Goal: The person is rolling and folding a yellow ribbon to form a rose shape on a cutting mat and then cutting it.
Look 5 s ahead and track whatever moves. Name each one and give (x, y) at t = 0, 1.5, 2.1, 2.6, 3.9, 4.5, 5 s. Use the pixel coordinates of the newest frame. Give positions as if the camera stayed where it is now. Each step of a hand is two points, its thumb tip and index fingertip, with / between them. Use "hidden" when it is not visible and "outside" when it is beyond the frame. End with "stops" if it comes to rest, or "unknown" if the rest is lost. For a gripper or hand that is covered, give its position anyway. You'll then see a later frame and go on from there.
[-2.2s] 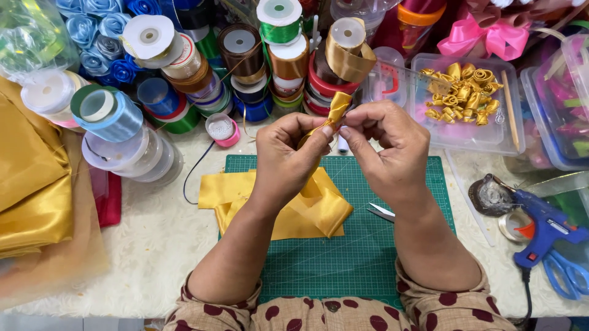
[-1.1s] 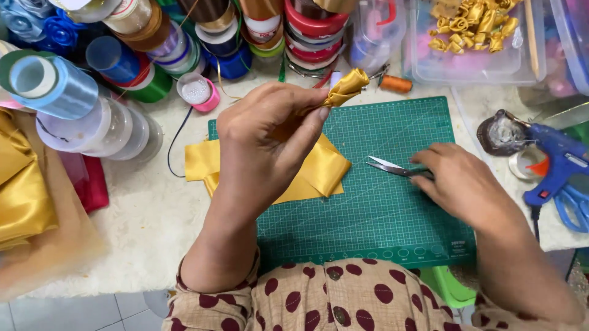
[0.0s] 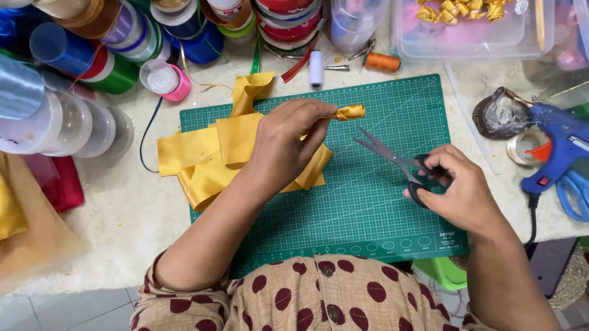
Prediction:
small rolled yellow ribbon rose: (350, 112) (356, 115) (358, 119) (360, 123) (365, 132) (375, 137) (382, 150)
black-handled scissors: (405, 166) (390, 162) (390, 162) (390, 162) (381, 176) (383, 178) (384, 184)
left hand: (328, 119)/(335, 110) (332, 122)/(339, 109) (333, 124)/(341, 113) (333, 126)/(340, 120) (345, 147)/(335, 134) (356, 154)/(343, 137) (359, 167)/(367, 163)
right hand: (405, 194)/(423, 176) (398, 189)/(413, 169) (399, 189)/(413, 169) (403, 189)/(417, 175) (382, 210)/(391, 195) (382, 214)/(396, 202) (381, 216)/(400, 194)

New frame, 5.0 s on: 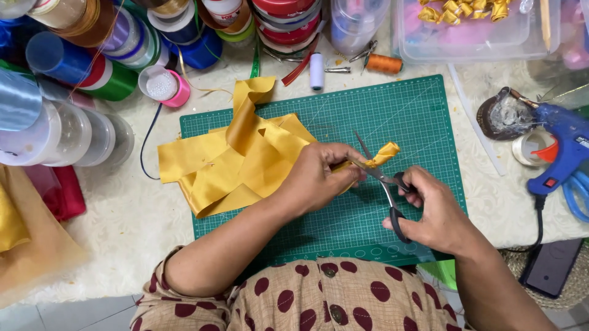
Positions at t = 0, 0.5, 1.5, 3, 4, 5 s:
small rolled yellow ribbon rose: (385, 154) (382, 157) (373, 172) (366, 83) (371, 153) (376, 167)
long yellow satin ribbon: (241, 160) (245, 159) (245, 163) (256, 162) stops
black-handled scissors: (387, 187) (391, 192) (385, 203) (424, 185) (403, 189) (398, 190)
left hand: (361, 172)/(370, 168) (365, 175)/(373, 171) (364, 194)/(367, 190) (362, 95)/(366, 67) (384, 163)/(376, 149) (391, 178)/(383, 150)
right hand: (384, 219)/(403, 197) (390, 228)/(407, 215) (389, 239)/(400, 222) (413, 215)/(419, 200) (392, 218)/(408, 200) (388, 217)/(405, 217)

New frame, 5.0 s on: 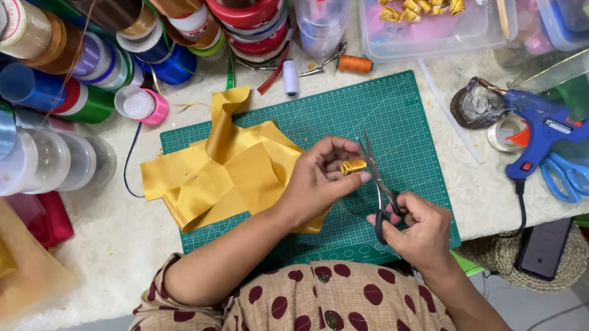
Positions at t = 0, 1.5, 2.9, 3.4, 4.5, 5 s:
left hand: (368, 176)/(358, 149) (358, 164)/(356, 159) (360, 167)/(362, 163) (359, 165)/(355, 150) (354, 165)/(355, 160) (350, 158)/(349, 155)

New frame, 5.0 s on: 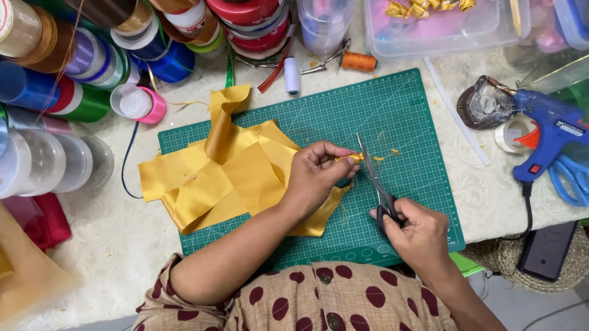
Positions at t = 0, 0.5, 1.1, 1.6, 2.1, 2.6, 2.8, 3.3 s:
small rolled yellow ribbon rose: (351, 159) (350, 164) (349, 168) (351, 160) (342, 156) (321, 166) (345, 182) (388, 103)
black-handled scissors: (380, 190) (377, 188) (377, 188) (395, 186) (421, 164) (400, 147) (393, 148) (391, 152)
left hand: (352, 159)/(351, 156) (361, 166)/(355, 162) (360, 170)/(360, 170) (353, 163)/(351, 159) (351, 160)/(349, 152) (340, 173)/(332, 144) (361, 192)/(354, 177) (347, 176)/(330, 128)
right hand: (378, 213)/(388, 224) (376, 219)/(386, 215) (376, 219)/(388, 217) (395, 215)/(398, 210) (426, 198)/(443, 190) (416, 164)/(429, 176) (406, 164)/(410, 157) (399, 105)/(396, 105)

